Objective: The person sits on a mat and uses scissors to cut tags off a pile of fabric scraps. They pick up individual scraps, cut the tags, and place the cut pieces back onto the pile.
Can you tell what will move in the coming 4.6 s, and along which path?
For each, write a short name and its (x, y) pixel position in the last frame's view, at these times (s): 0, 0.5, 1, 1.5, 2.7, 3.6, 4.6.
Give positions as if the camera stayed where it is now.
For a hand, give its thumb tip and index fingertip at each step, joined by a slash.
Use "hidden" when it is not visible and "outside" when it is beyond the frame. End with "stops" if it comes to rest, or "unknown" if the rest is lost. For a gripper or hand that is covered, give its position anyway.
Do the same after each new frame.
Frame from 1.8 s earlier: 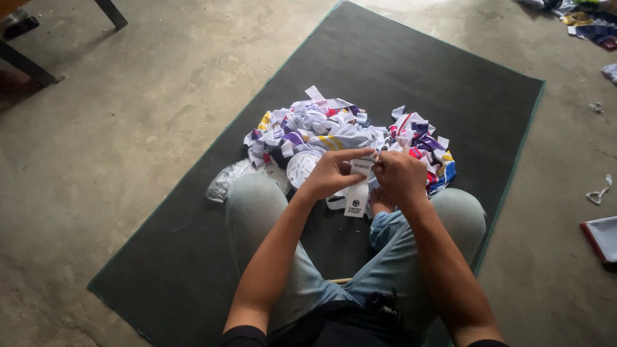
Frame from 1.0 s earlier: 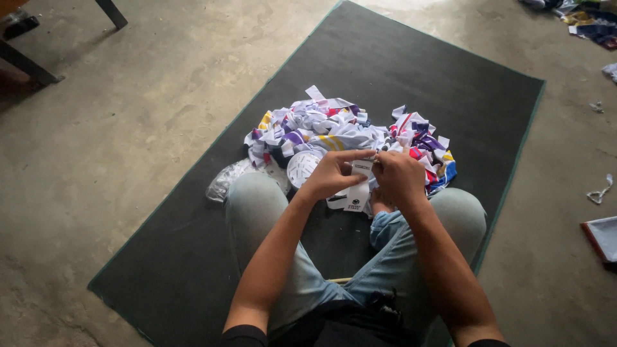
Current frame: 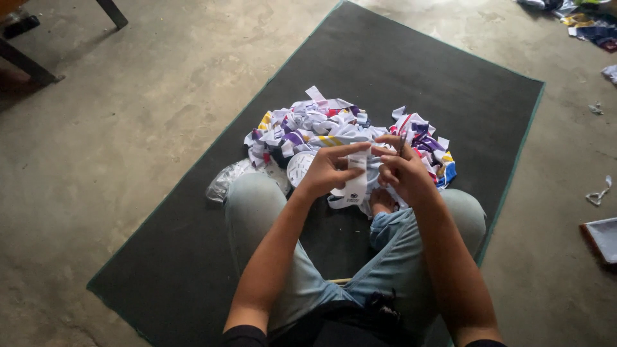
black and red thread snips: (400, 147) (414, 144) (420, 145) (426, 149) (421, 162) (392, 100) (417, 117)
long white printed label strip: (357, 179) (358, 174) (360, 163) (376, 176) (373, 166) (357, 155) (363, 159)
short white label piece: hidden hidden (341, 204) (339, 216) (293, 178) hidden hidden
left hand: (363, 173)/(368, 141) (353, 174)/(364, 156) (344, 193)/(345, 182) (338, 208)/(331, 207) (294, 175)/(288, 176) (344, 99)/(345, 107) (358, 165)/(364, 144)
right hand: (384, 160)/(380, 140) (387, 157)/(369, 137) (394, 149)/(379, 133) (399, 156)/(389, 143) (395, 165)/(381, 151) (370, 111)/(358, 104) (394, 122)/(377, 109)

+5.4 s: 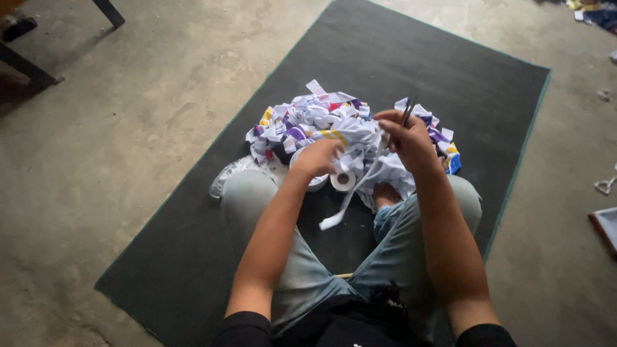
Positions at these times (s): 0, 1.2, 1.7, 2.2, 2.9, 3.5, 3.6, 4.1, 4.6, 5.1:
black and red thread snips: (407, 113) (381, 131) (359, 150) (393, 126) (383, 125) (348, 154) (354, 156) (384, 136) (366, 153) (349, 169)
long white printed label strip: (361, 181) (345, 149) (338, 158) (356, 161) (343, 146) (318, 133) (315, 131) (352, 170) (354, 198) (336, 178)
left hand: (334, 173)/(342, 153) (327, 122)/(324, 122) (334, 116)/(328, 112) (356, 137)/(352, 116) (337, 117)/(333, 115) (292, 101)/(290, 105) (286, 103)/(285, 106) (320, 173)/(316, 163) (366, 178)/(361, 165) (337, 135)/(337, 131)
right hand: (381, 123)/(377, 114) (355, 139)/(357, 136) (335, 162)/(328, 144) (367, 128)/(356, 112) (363, 133)/(357, 115) (332, 167)/(334, 168) (337, 164)/(337, 164) (360, 138)/(359, 125) (346, 163)/(340, 159) (352, 163)/(341, 155)

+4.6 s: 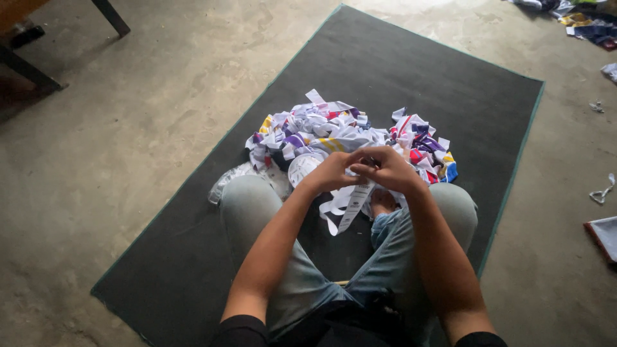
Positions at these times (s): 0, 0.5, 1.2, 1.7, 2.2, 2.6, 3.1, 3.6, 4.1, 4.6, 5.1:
black and red thread snips: (367, 159) (350, 174) (361, 171) (361, 166) (358, 170) (366, 167) (367, 154) (368, 159) (370, 155) (363, 162) (369, 157)
long white printed label strip: (355, 202) (337, 183) (334, 185) (342, 193) (341, 193) (344, 196) (344, 196) (350, 198) (353, 200) (346, 203) (354, 195)
left hand: (367, 183)/(362, 170) (338, 141)/(338, 137) (336, 150)/(339, 149) (330, 147)/(340, 145) (336, 149)/(345, 141) (335, 147)/(343, 138) (344, 150)/(358, 137) (330, 143)/(340, 136) (358, 151)/(353, 132) (345, 152)/(348, 145) (353, 158)/(353, 148)
right hand: (347, 168)/(341, 164) (353, 169)/(342, 161) (356, 162)/(344, 151) (365, 159)/(361, 157) (361, 169)/(356, 167) (365, 167)/(352, 171) (356, 165)/(350, 166) (350, 168)/(341, 167) (351, 163)/(341, 162) (341, 172)/(332, 168) (339, 169)/(333, 166)

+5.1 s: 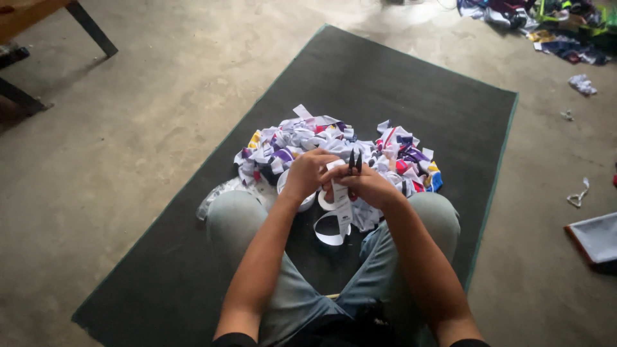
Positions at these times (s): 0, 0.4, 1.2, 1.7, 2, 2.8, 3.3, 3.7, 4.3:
black and red thread snips: (355, 169) (355, 168) (358, 171) (360, 169) (361, 170) (359, 171) (358, 185) (365, 167) (371, 177)
long white printed label strip: (342, 206) (343, 211) (349, 214) (346, 215) (338, 212) (346, 213) (324, 204) (348, 218) (311, 201)
left hand: (340, 170)/(340, 160) (329, 168)/(337, 160) (326, 174)/(331, 168) (341, 172)/(346, 163) (337, 172)/(340, 161) (326, 168)/(331, 165) (309, 158)/(317, 158) (333, 181)/(336, 159) (299, 161)/(307, 160)
right hand: (326, 182)/(321, 178) (332, 182)/(324, 174) (337, 185)/(325, 177) (336, 178)/(327, 170) (340, 179)/(329, 171) (341, 182)/(328, 177) (341, 203)/(327, 205) (341, 184)/(330, 177) (350, 195)/(335, 192)

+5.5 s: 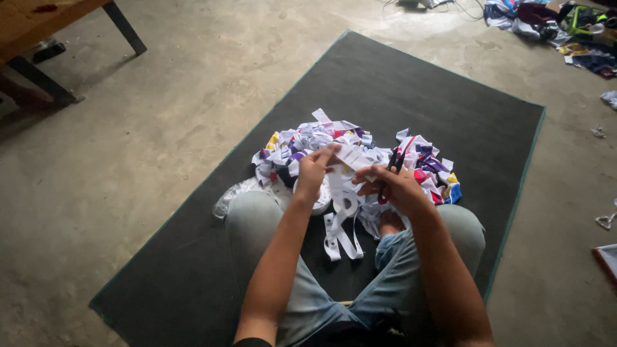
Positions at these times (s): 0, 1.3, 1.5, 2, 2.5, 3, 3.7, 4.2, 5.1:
black and red thread snips: (391, 172) (396, 169) (397, 169) (395, 169) (393, 169) (406, 164) (359, 195) (384, 179) (363, 195)
long white printed label strip: (338, 200) (341, 223) (338, 223) (340, 227) (341, 232) (332, 217) (340, 236) (343, 228) (336, 230)
left hand: (333, 147)/(339, 146) (355, 157)/(362, 159) (357, 154)/(370, 154) (353, 160)/(370, 144) (348, 165)/(365, 148) (310, 147)/(328, 133) (326, 157)/(346, 134) (336, 156)/(355, 138) (337, 156)/(330, 140)
right hand: (374, 167)/(357, 171) (376, 163)/(360, 166) (380, 166)/(367, 167) (381, 165)/(369, 166) (374, 162)/(363, 165) (392, 156)/(374, 160) (343, 178)/(333, 170) (379, 161)/(379, 142) (346, 191)/(339, 167)

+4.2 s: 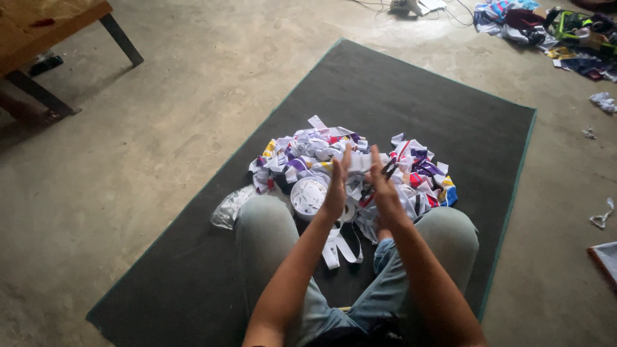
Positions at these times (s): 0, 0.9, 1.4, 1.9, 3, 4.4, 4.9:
black and red thread snips: (379, 181) (359, 198) (351, 201) (370, 185) (378, 190) (406, 179) (388, 189)
long white printed label strip: (340, 231) (334, 233) (337, 237) (337, 237) (351, 227) (360, 213) (350, 218)
left hand: (331, 160)/(349, 142) (333, 160)/(325, 144) (322, 163)/(338, 145) (353, 170)/(358, 150) (357, 198)/(358, 194) (361, 210)/(362, 186) (365, 201)/(361, 196)
right hand: (373, 164)/(373, 145) (342, 195)/(335, 171) (340, 192)/(334, 178) (360, 172)/(362, 147) (360, 183)/(345, 168) (396, 165)/(376, 146) (377, 179)/(353, 172)

